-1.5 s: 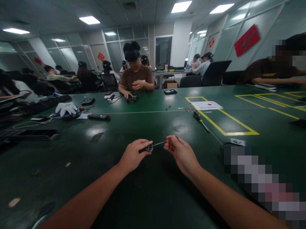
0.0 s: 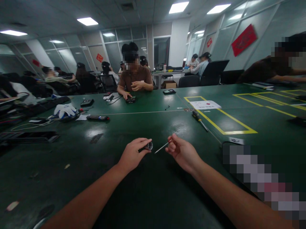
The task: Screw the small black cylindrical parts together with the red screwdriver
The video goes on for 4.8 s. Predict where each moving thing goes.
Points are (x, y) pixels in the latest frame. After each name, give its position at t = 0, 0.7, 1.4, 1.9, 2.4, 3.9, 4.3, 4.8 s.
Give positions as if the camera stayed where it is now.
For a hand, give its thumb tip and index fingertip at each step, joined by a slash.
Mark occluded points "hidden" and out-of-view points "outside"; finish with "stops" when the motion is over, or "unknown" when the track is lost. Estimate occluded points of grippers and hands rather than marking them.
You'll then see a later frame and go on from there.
right hand: (172, 133)/(169, 139) (168, 136)/(165, 138) (169, 135)/(165, 138) (175, 131)/(172, 136) (171, 134)/(166, 137) (169, 134)/(165, 137) (169, 134)/(165, 137) (167, 137)/(163, 139)

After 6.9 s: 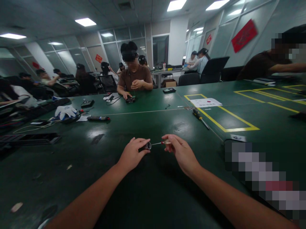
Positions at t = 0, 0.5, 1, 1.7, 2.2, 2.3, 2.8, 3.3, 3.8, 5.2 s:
small red screwdriver: (162, 142) (168, 145) (164, 140) (163, 139) (162, 139) (162, 139) (163, 139) (162, 138) (163, 142) (163, 142)
right hand: (168, 134)/(163, 138) (172, 129)/(170, 137) (170, 132)/(166, 135) (168, 134)/(165, 136) (167, 135)/(164, 135) (167, 135)/(164, 136) (168, 134)/(165, 135) (167, 135)/(165, 135) (168, 134)/(164, 138) (168, 134)/(163, 138)

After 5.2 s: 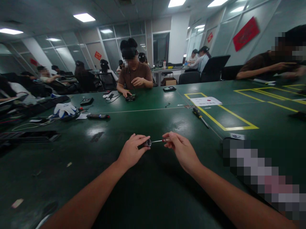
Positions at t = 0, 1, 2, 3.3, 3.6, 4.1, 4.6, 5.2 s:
right hand: (169, 132)/(164, 136) (176, 126)/(172, 135) (165, 137)/(162, 138) (172, 130)/(169, 134) (168, 132)/(165, 135) (168, 132)/(164, 136) (171, 130)/(170, 136) (168, 132)/(166, 135)

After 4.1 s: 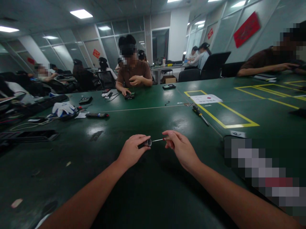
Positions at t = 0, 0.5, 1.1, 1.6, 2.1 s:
small red screwdriver: (164, 139) (167, 138) (164, 136) (164, 136) (169, 135)
right hand: (168, 130)/(164, 135) (171, 128)/(170, 134) (168, 130)/(166, 133) (169, 130)/(166, 132) (175, 126)/(174, 131)

